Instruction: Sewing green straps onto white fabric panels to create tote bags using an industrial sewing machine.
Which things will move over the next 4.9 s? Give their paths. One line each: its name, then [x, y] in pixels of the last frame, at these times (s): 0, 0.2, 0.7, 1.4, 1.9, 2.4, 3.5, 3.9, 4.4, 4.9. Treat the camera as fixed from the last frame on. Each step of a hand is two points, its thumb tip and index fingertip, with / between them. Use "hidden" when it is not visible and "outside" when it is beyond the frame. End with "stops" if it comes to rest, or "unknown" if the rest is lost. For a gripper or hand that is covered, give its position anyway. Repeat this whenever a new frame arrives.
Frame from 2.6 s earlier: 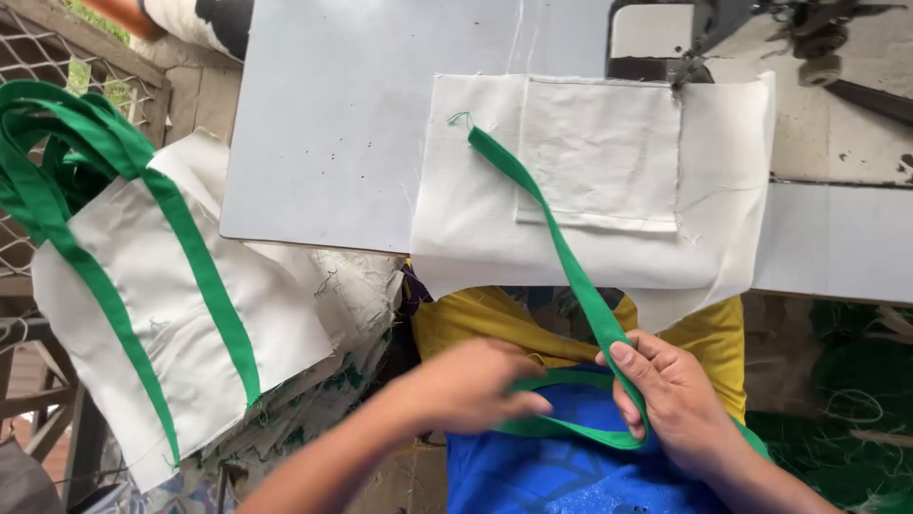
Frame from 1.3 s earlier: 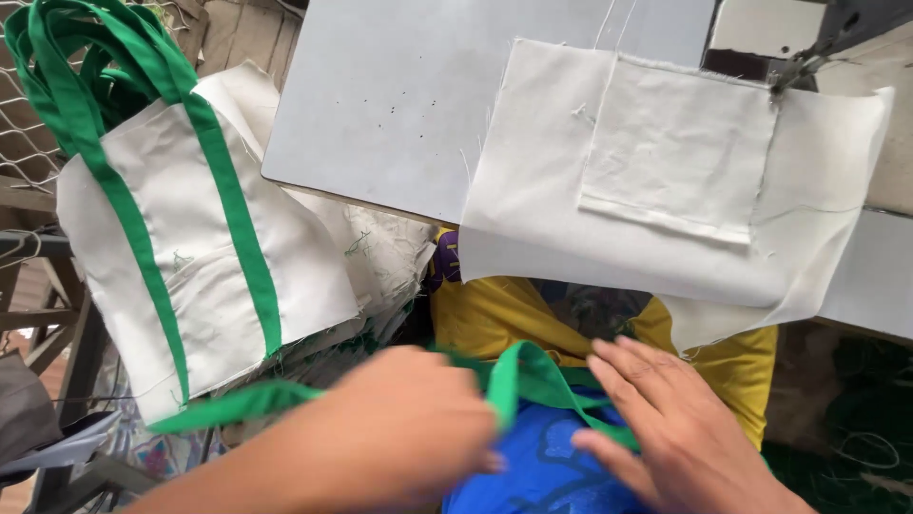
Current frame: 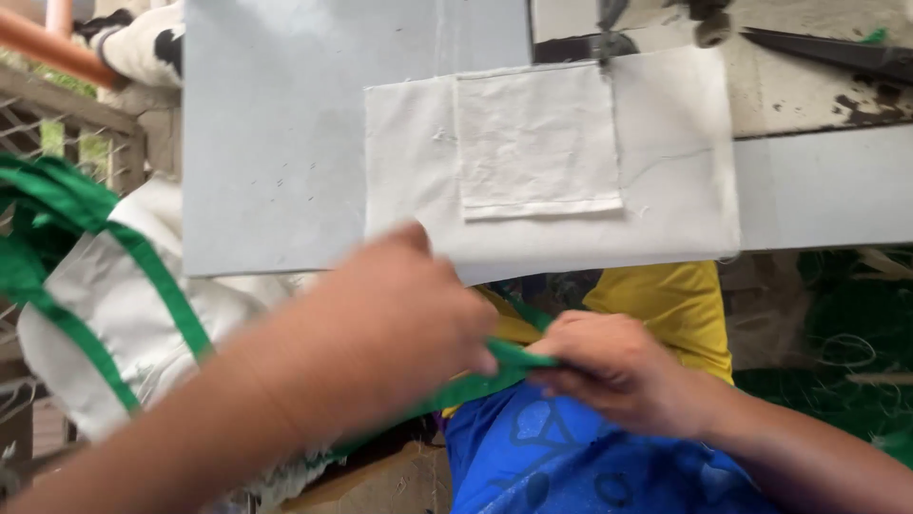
green fabric strap: [511, 360] [507, 321] [550, 314] [617, 233] [610, 227] [605, 209] [620, 195] [617, 193] stops
left hand: [493, 397]/[444, 359] [421, 282]/[418, 279] [502, 264]/[523, 275] [606, 104]/[618, 39] [602, 123]/[595, 116] [605, 99]/[607, 76] [623, 167]/[619, 99] [629, 169]/[613, 106] [616, 173]/[611, 100] [615, 176]/[606, 106]
right hand: [539, 379]/[522, 374] [592, 380]/[583, 380] [575, 392]/[544, 340] [645, 286]/[621, 264] [629, 267]/[614, 244] [622, 245]/[606, 217] [649, 215]/[671, 162] [637, 263]/[618, 242] [675, 224]/[690, 149] [679, 237]/[708, 105]

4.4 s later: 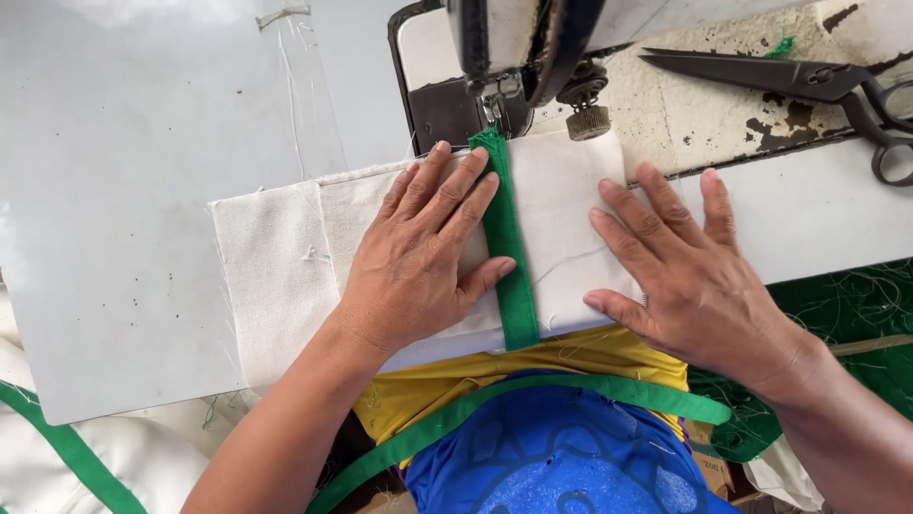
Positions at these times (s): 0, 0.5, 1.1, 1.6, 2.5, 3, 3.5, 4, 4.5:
green fabric strap: [514, 286] [511, 286] [507, 287] [502, 286] [515, 317] [520, 328] [514, 318] [509, 295] [497, 255]
white fabric panel with pocket: [435, 257] [432, 253] [424, 249] [420, 245] [421, 240] [425, 239] [418, 239] [426, 237] [413, 203]
left hand: [514, 260]/[494, 178] [514, 265]/[491, 180] [505, 248]/[482, 167] [502, 240]/[479, 160] [503, 246]/[502, 205] [488, 242]/[500, 201] [504, 280]/[495, 240] [508, 301]/[492, 268] [494, 223]/[476, 186]
right hand: [589, 298]/[594, 213] [596, 313]/[605, 167] [591, 294]/[601, 155] [589, 286]/[599, 149] [513, 371]/[504, 357] [533, 398]/[547, 414] [545, 392]/[547, 378] [530, 388]/[529, 332] [504, 301]/[507, 250]

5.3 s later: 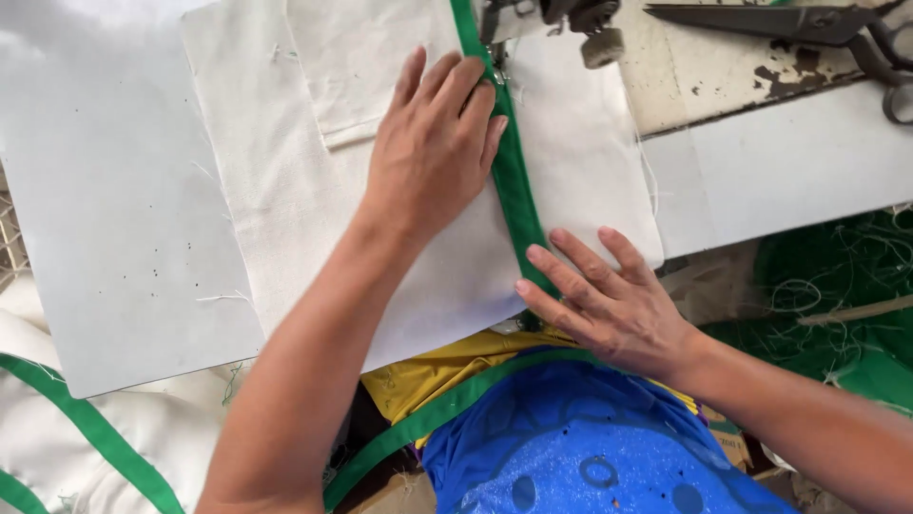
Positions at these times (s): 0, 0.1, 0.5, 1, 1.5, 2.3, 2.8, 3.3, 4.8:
green fabric strap: [521, 214] [522, 219] [524, 237] [526, 244] [526, 239] [519, 186] [516, 191] [514, 192] [502, 143]
white fabric panel with pocket: [421, 164] [426, 159] [424, 173] [418, 169] [435, 155] [391, 83] [386, 67] [383, 61] [370, 33]
left hand: [499, 116]/[486, 100] [503, 134]/[490, 88] [511, 166]/[486, 98] [517, 190]/[498, 115] [536, 255]/[514, 163] [500, 106]/[466, 9] [491, 97]/outside [491, 100]/outside [479, 59]/outside
right hand: [553, 296]/[519, 283] [549, 294]/[521, 280] [558, 343]/[537, 293] [565, 347]/[541, 304] [577, 348]/[547, 307] [532, 201]/[509, 159] [538, 226]/[515, 179] [536, 230]/[515, 179] [822, 77]/[804, 58]

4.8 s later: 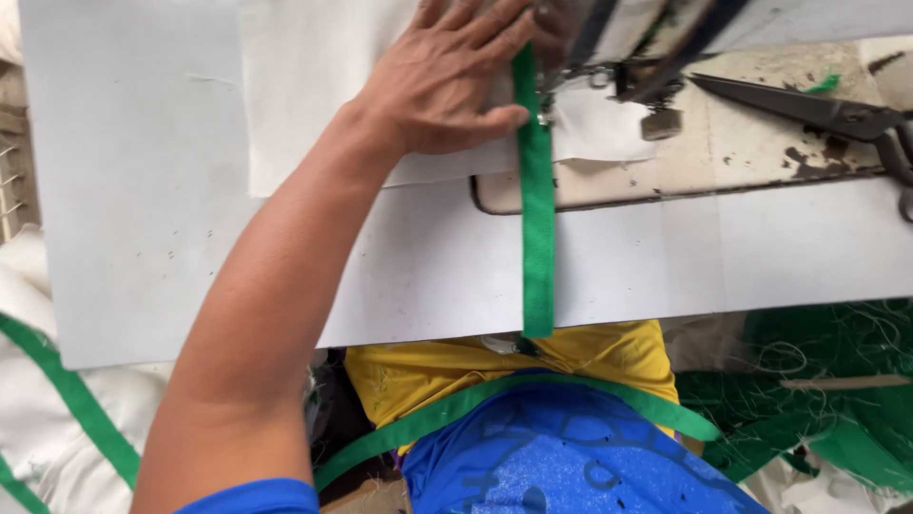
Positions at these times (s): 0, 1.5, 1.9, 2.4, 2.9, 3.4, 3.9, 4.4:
green fabric strap: [536, 193] [503, 133] [500, 130] [501, 135] [494, 123] [503, 122] [505, 118] [493, 146]
white fabric panel with pocket: [428, 71] [406, 197] [407, 195] [415, 189] [418, 189] [417, 193] [408, 193] [473, 237]
left hand: [530, 114]/[536, 9] [308, 212]/[247, 145] [329, 222]/[269, 145] [334, 229]/[284, 152] [339, 223]/[284, 148] [339, 221]/[283, 150] [337, 225]/[291, 155] [395, 294]/[351, 222]
right hand: [848, 185]/[833, 163] [618, 183]/[647, 137] [561, 224]/[572, 120] [563, 221]/[571, 116] [576, 207]/[580, 105] [576, 202]/[575, 96] unknown

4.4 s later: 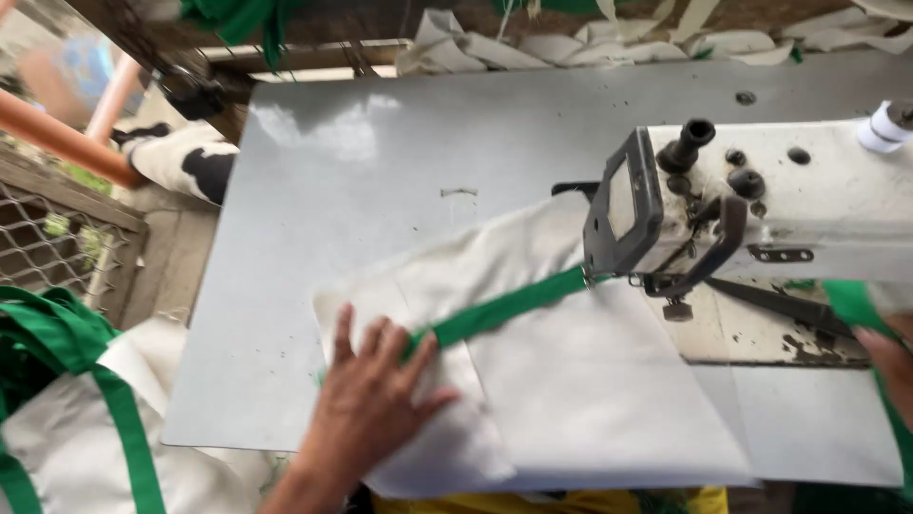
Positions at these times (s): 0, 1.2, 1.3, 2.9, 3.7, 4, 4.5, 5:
green fabric strap: [549, 290] [580, 330] [587, 352] [584, 365] [591, 347] [587, 331] [575, 305] [578, 307]
white fabric panel with pocket: [528, 357] [650, 377] [644, 362] [641, 363] [643, 356] [630, 349] [634, 322] [648, 323]
left hand: [459, 396]/[433, 332] [593, 384]/[580, 317] [600, 387]/[584, 318] [594, 373]/[580, 344] [607, 445]/[585, 423] [596, 434]/[587, 418] [581, 346]/[570, 330] [583, 375]/[576, 345]

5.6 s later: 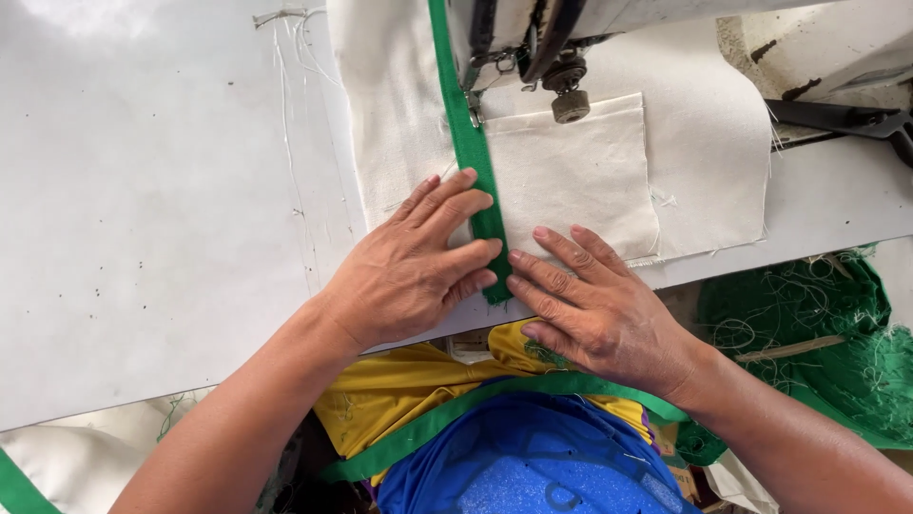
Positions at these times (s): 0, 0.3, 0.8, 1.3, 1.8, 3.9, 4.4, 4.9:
green fabric strap: [469, 143] [475, 151] [479, 152] [473, 154] [449, 70] [19, 179] [92, 239] outside
white fabric panel with pocket: [549, 136] [550, 137] [551, 127] [547, 147] [513, 123] [266, 126] [142, 109] [132, 251]
left hand: [494, 272]/[488, 250] [499, 261]/[473, 192] [493, 274]/[502, 263] [456, 313]/[500, 291] [455, 246]/[473, 208] [494, 159]/[447, 58] [294, 171]/[241, 83] [385, 359]/[405, 294]
right hand: [524, 328]/[507, 281] [525, 350]/[508, 281] [571, 345]/[608, 222] [519, 380]/[513, 289] [503, 292]/[494, 207] unknown

